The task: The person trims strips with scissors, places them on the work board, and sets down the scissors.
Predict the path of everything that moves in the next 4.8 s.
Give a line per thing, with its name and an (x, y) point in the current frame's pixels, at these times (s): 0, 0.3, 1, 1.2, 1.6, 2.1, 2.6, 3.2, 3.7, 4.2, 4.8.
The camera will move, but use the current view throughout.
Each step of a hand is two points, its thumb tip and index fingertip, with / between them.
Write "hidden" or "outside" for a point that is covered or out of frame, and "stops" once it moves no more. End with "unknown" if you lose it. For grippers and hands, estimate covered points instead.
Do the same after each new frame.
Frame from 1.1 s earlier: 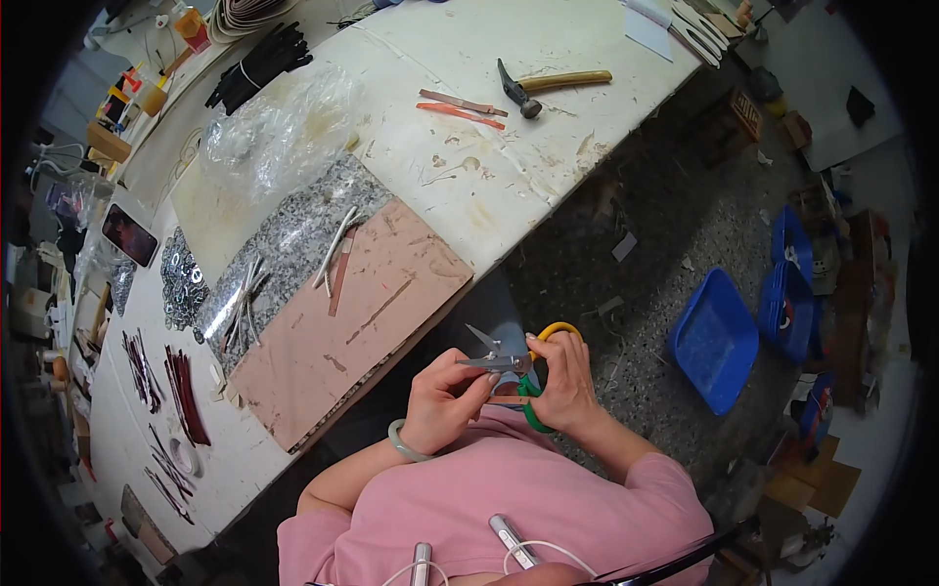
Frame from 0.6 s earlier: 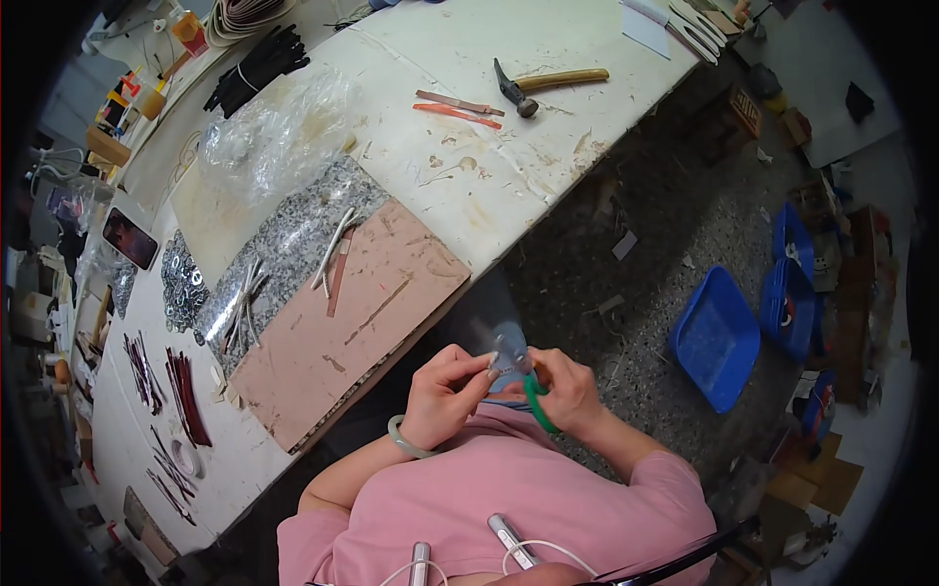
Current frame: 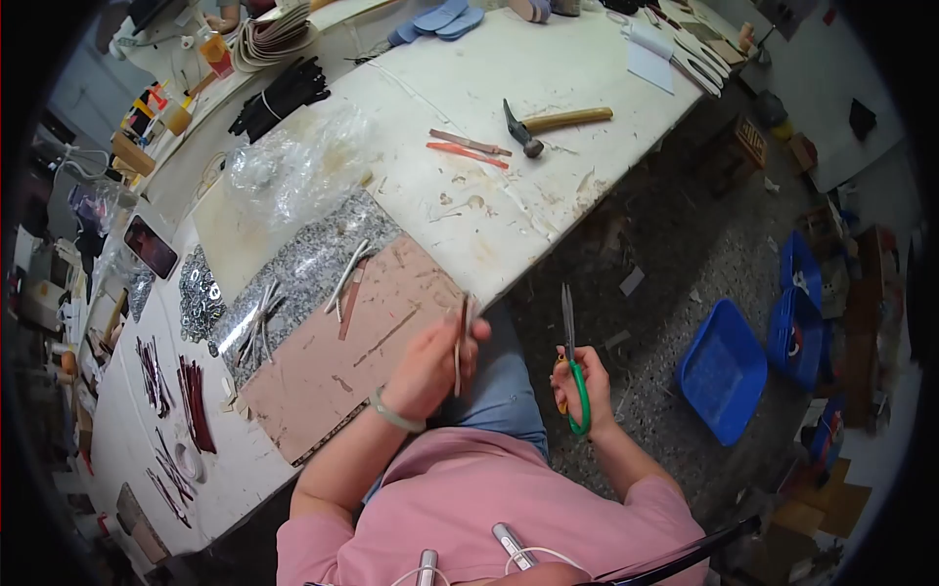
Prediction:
scissors with green and yellow handles: (569, 356) (572, 352) (568, 356) (567, 368) (576, 396) (626, 330) (533, 221) (486, 193) stops
pinkish-brown strip with white cord: (461, 344) (435, 221) (444, 209) stops
left hand: (458, 316)/(481, 319) (440, 204)/(435, 196) (450, 191)/(444, 179) (561, 350)/(569, 340) (565, 318)/(579, 334) (566, 378)/(562, 337) (540, 401)/(553, 381) (540, 423)/(535, 410) (205, 440)/(199, 409) (132, 264)/(132, 253) (134, 253)/(138, 259)
right hand: (552, 368)/(559, 356) (556, 365)/(561, 354) (601, 366)/(547, 360) (617, 371)/(537, 376) (619, 395)/(546, 406) (603, 355)/(647, 311) (525, 253)/(548, 217) (428, 271)/(417, 243) (324, 391)/(325, 391) (377, 392)/(384, 392) (385, 389)/(381, 383)

